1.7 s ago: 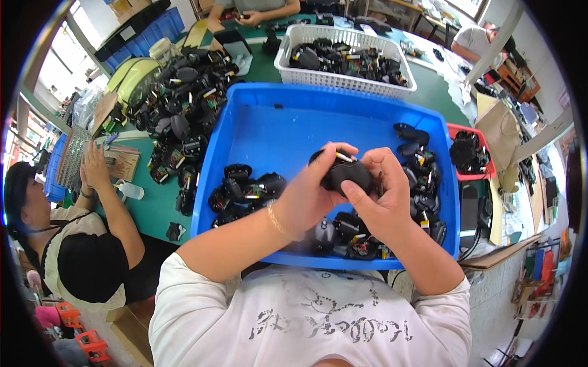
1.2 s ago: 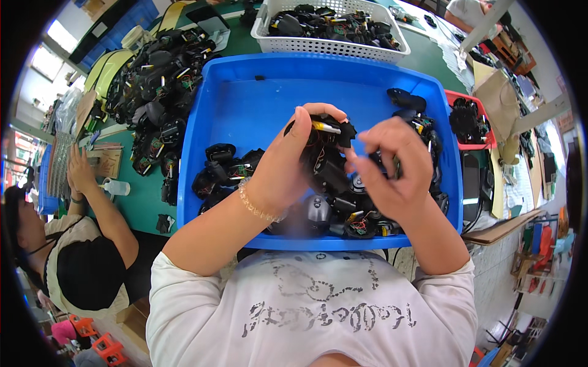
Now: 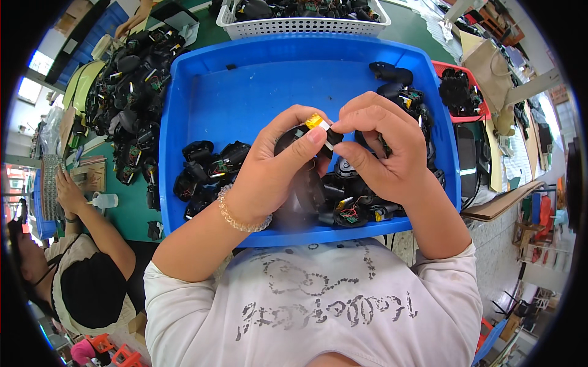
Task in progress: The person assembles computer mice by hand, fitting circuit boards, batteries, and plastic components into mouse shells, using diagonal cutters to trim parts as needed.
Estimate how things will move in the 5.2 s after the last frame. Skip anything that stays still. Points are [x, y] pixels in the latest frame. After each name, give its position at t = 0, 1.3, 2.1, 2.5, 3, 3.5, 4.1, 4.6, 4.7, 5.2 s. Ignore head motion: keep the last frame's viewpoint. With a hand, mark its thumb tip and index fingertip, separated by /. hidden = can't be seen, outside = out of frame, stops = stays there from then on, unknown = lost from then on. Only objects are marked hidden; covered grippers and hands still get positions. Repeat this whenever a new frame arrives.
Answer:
black mouse assembly with battery: [306, 151] [310, 149] [308, 152] [267, 115] [266, 117] [294, 139] [287, 130] [282, 138] [280, 135] [272, 126]
green-handled snips: [382, 143] hidden [368, 157] [338, 217] [349, 111] [345, 112] [359, 94] [361, 128] [363, 119] [358, 116]
wad of black tape scraps: hidden hidden hidden hidden hidden hidden [352, 77] [330, 97] [324, 98] [306, 98]
left hand: [318, 128]/[329, 124] [320, 129]/[323, 130] [325, 139]/[328, 134] [253, 87]/[261, 84] [247, 88]/[259, 87] [303, 118]/[306, 108] [282, 99]/[291, 96] [278, 102]/[302, 98] [276, 100]/[298, 94] [259, 91]/[282, 83]
right hand: [337, 145]/[345, 128] [333, 132]/[340, 123] [353, 105]/[349, 114] [335, 167]/[326, 189] [358, 124]/[338, 139] [333, 122]/[342, 115] [366, 101]/[363, 117] [369, 104]/[360, 162] [369, 95]/[360, 154] [368, 92]/[348, 139]

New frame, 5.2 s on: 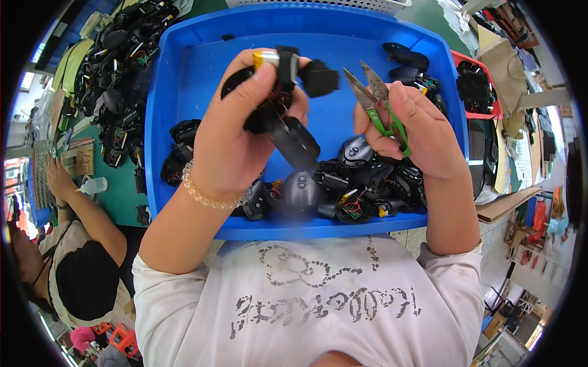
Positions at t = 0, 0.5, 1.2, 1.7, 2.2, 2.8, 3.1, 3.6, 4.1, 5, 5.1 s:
black mouse assembly with battery: [274, 110] [310, 139] [317, 141] [327, 145] [329, 146] [334, 147] [336, 148] [331, 147] [328, 150] hidden hidden
green-handled snips: [379, 106] [390, 116] [368, 119] [358, 127] [358, 125] [358, 133] [376, 129] [377, 134] [350, 134] [398, 95] [401, 93]
wad of black tape scraps: [318, 78] [345, 108] hidden hidden hidden hidden hidden hidden hidden [243, 48] [246, 35]
left hand: [259, 66]/[288, 58] [304, 97]/[320, 97] [284, 77]/[332, 95] [280, 81]/[347, 94] [276, 77]/[345, 94] [292, 79]/[353, 103] [281, 78]/[355, 101] [288, 73]/[356, 99] [304, 87]/[347, 94] [231, 49]/[227, 40] [218, 43]/[217, 34]
right hand: [395, 79]/[362, 130] [339, 120]/[355, 74] [345, 130]/[344, 115] [344, 129]/[344, 114] [344, 127]/[345, 116] [357, 136]/[354, 119] [340, 128]/[357, 125] [352, 133]/[351, 114] [339, 132]/[339, 109] outside outside

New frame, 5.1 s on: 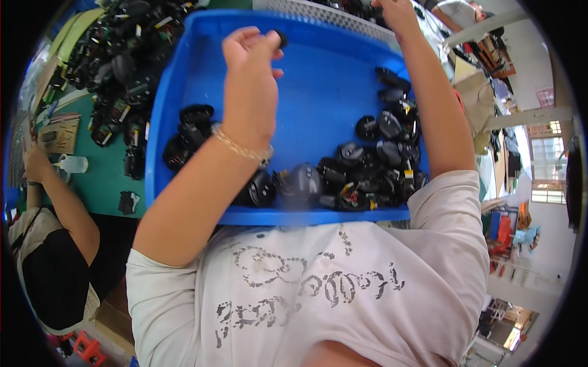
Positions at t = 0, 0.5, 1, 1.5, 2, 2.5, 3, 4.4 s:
green-handled snips: [381, 105] [388, 99] [392, 20] outside outside outside [336, 29] [387, 70]
wad of black tape scraps: [278, 39] [272, 52] [277, 62] [285, 67] [295, 74] [283, 53] hidden [310, 71]
black mouse assembly with battery: hidden hidden hidden outside [337, 5] outside [313, 64] hidden
black mouse assembly with battery: [392, 79] [392, 79] [392, 79] [392, 79] [392, 79] [392, 79] [392, 79] [377, 75]
left hand: [258, 40]/[250, 33] [259, 45]/[255, 40] [262, 57]/[261, 52] [269, 61]/[271, 55] [279, 69]/[282, 63] [283, 57]/[271, 39] [301, 60]/[301, 64] [303, 64]/[294, 54]
right hand: outside [387, 108]/[391, 92] [384, 23]/[386, 22] [342, 7]/[350, 4] [334, 6]/outside outside [317, 45]/[310, 45] [380, 80]/[382, 66]

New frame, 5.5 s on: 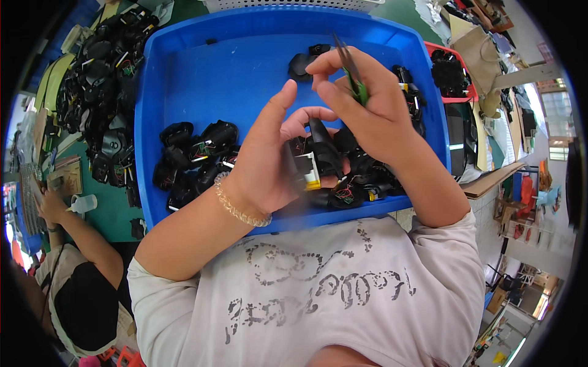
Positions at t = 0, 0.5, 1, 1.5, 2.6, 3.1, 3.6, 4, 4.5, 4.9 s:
green-handled snips: [354, 78] [332, 141] [368, 102] [390, 154] [335, 116] [354, 125] [332, 127] [341, 128] [347, 127] [340, 117]
black mouse assembly with battery: [314, 158] [306, 147] [307, 129] [301, 156] [298, 122] [319, 132] [304, 127] [307, 139] [307, 143] [301, 133]
left hand: [283, 81]/[336, 116] [285, 84]/[341, 110] [291, 89]/[339, 94] [275, 136]/[335, 94] [292, 91]/[309, 89] [334, 113]/[343, 109] [314, 106]/[323, 102] [314, 105]/[326, 104] [322, 113]/[335, 115] [309, 105]/[320, 105]
right hand: [320, 97]/[316, 75] [323, 150]/[307, 122] [324, 136]/[332, 101] [327, 156]/[337, 127] [332, 125]/[331, 103] [348, 141]/[350, 115] [341, 129]/[329, 106] [355, 127]/[330, 111] [344, 139]/[336, 119] [329, 132]/[323, 110]

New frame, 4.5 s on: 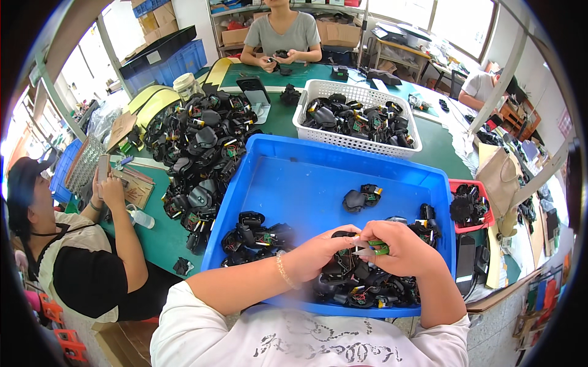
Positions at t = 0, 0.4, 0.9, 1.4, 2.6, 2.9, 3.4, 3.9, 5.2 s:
green-handled snips: [371, 248] [368, 240] [372, 244] [377, 238] [372, 232] [381, 212] [376, 219] [371, 225] hidden
wad of black tape scraps: hidden hidden hidden hidden hidden hidden [357, 240] [355, 247] [367, 212]
black mouse assembly with battery: [344, 252] [341, 246] [345, 248] [342, 251] [345, 247] [350, 249] [334, 234] [336, 240] [334, 227]
left hand: [357, 236]/[365, 239] [351, 230]/[358, 231] [353, 230]/[359, 231] [354, 229]/[360, 232] [356, 237]/[363, 232] [359, 245]/[364, 235] [346, 218]/[351, 218] [351, 231]/[354, 224] [326, 201]/[347, 201]
right hand: [368, 256]/[365, 241] [359, 249]/[358, 234] [361, 248]/[364, 240] [356, 242]/[363, 241] [364, 235]/[365, 224] [366, 214]/[367, 228] [374, 226]/[377, 220] [364, 231]/[379, 225] [371, 210]/[374, 209]

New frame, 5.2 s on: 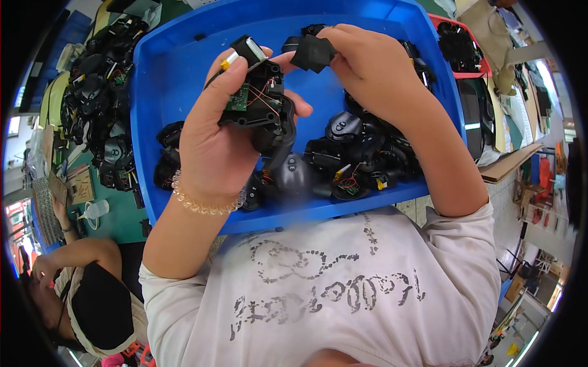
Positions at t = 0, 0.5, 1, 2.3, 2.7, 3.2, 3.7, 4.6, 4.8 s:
green-handled snips: hidden [345, 35] [332, 106] [298, 82] outside outside [327, 28] [281, 93] [268, 130]
wad of black tape scraps: [312, 54] [317, 49] hidden hidden [255, 56] [194, 39] [215, 39] [234, 43] [216, 43]
black mouse assembly with battery: [257, 96] [261, 101] [281, 112] [277, 105] outside hidden hidden hidden hidden
black mouse assembly with battery: [301, 39] [301, 39] [301, 39] [301, 39] [301, 39] [301, 39] [302, 44] [260, 124] [259, 119]
left hand: [222, 61]/[265, 45] [237, 64]/[272, 51] [260, 66]/[304, 75] [240, 57]/[281, 67] [212, 50]/[245, 52] [179, 49]/[183, 46] [204, 42]/[205, 36] [217, 36]/[227, 38] [193, 37]/[203, 36]
right hand: [320, 51]/[326, 50] [308, 57]/[322, 41] [316, 84]/[301, 60] [280, 97]/[277, 70] outside outside [326, 47]/[320, 25] [295, 106]/[266, 87] [293, 125]/[253, 124]

